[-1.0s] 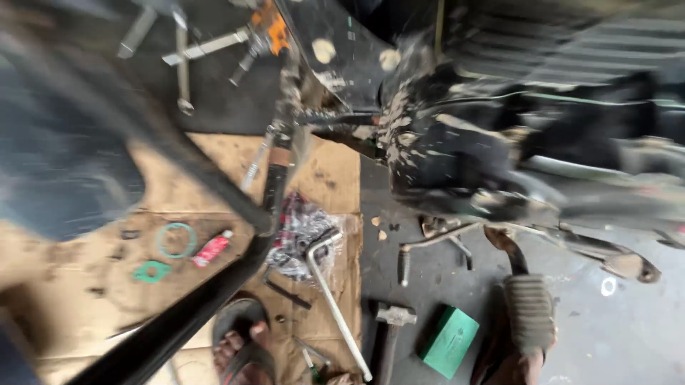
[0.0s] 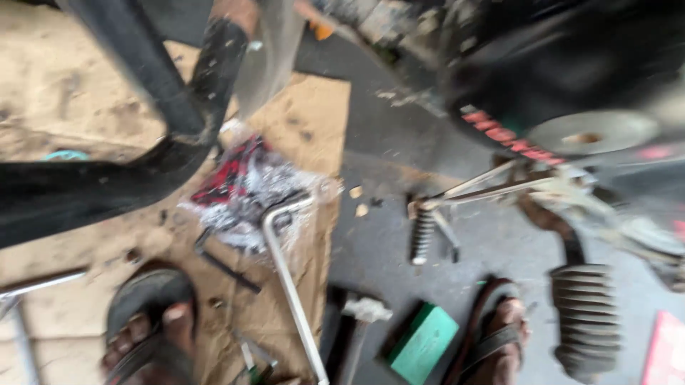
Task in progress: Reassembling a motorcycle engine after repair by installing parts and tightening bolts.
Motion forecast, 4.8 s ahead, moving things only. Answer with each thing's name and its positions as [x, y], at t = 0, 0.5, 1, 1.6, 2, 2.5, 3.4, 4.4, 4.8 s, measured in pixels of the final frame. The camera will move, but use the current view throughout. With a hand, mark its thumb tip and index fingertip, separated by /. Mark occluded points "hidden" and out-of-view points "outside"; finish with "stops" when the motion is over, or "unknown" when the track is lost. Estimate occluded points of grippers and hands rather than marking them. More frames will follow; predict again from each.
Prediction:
small L-shaped hex key: [258, 351] [258, 351] [258, 351] [241, 337] [231, 329] [259, 330] hidden hidden [370, 159]

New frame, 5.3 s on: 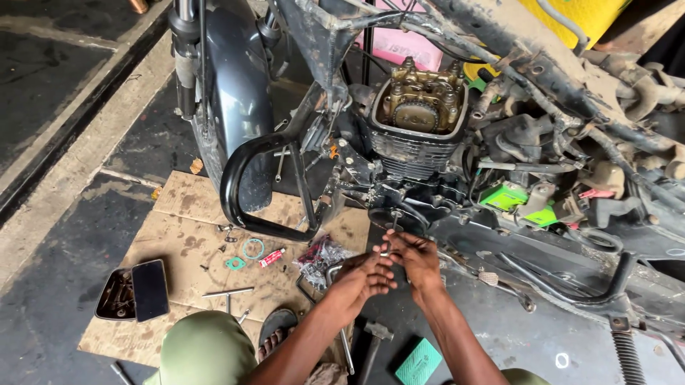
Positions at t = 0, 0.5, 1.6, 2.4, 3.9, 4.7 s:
small L-shaped hex key: [391, 237] [392, 237] [391, 235] [392, 234] [389, 235] [405, 221]
left hand: [377, 256]/[387, 266] [387, 247]/[395, 260] [392, 249]/[401, 263] [359, 262]/[369, 263] [382, 244]/[383, 263] [383, 227]/[392, 237]
right hand: [391, 236]/[386, 235] [397, 229]/[390, 231] [395, 223]/[386, 227] [395, 227]/[386, 226] [394, 227]/[385, 225] [404, 230]/[402, 224]

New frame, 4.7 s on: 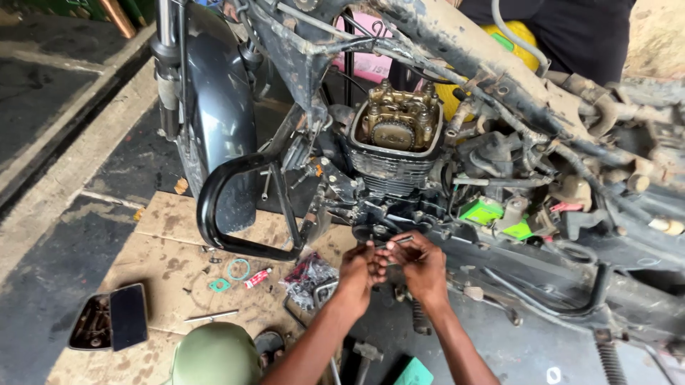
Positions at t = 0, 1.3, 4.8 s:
left hand: [373, 247]/[382, 257] [397, 249]/[413, 255] [339, 284]/[331, 267]
right hand: [392, 251]/[391, 245] [417, 283]/[405, 239] unknown

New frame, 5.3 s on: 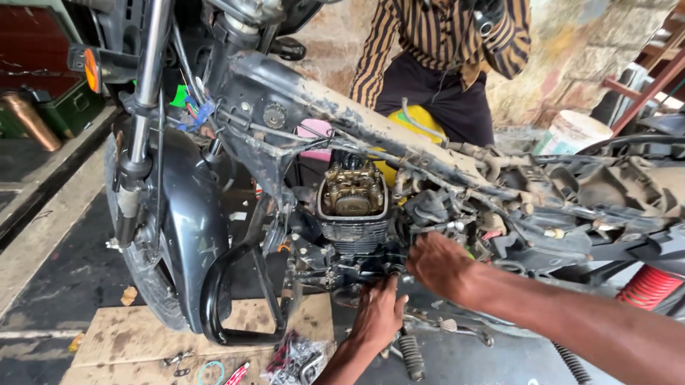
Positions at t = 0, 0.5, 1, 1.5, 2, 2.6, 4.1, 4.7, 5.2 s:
left hand: [404, 299]/[394, 274] [408, 294]/[407, 294] [398, 295]/[402, 301] [402, 298]/[404, 291] [399, 296]/[399, 294] [401, 297]/[397, 297] [400, 304]/[394, 309] stops
right hand: [424, 276]/[428, 269] [422, 250]/[402, 240] [424, 283]/[395, 264] [418, 290]/[396, 274] [433, 261]/[414, 242] [434, 267]/[425, 265] [429, 298]/[411, 269] [426, 307]/[409, 270] [428, 309]/[412, 272]

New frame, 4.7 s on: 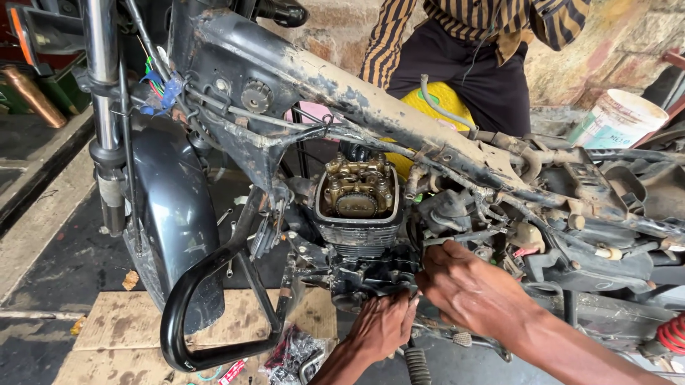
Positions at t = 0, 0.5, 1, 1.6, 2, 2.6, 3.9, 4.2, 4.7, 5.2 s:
small L-shaped hex key: hidden hidden [411, 295] [389, 292] [374, 289] [345, 327] hidden hidden hidden hidden
left hand: [412, 303]/[405, 305] [408, 308]/[404, 307] [414, 310]/[404, 295] [394, 311]/[405, 306] [378, 297]/[381, 313] [334, 292]/[352, 305] outside unknown
right hand: [439, 314]/[422, 272] [441, 316]/[426, 274] [442, 294]/[445, 274] unknown

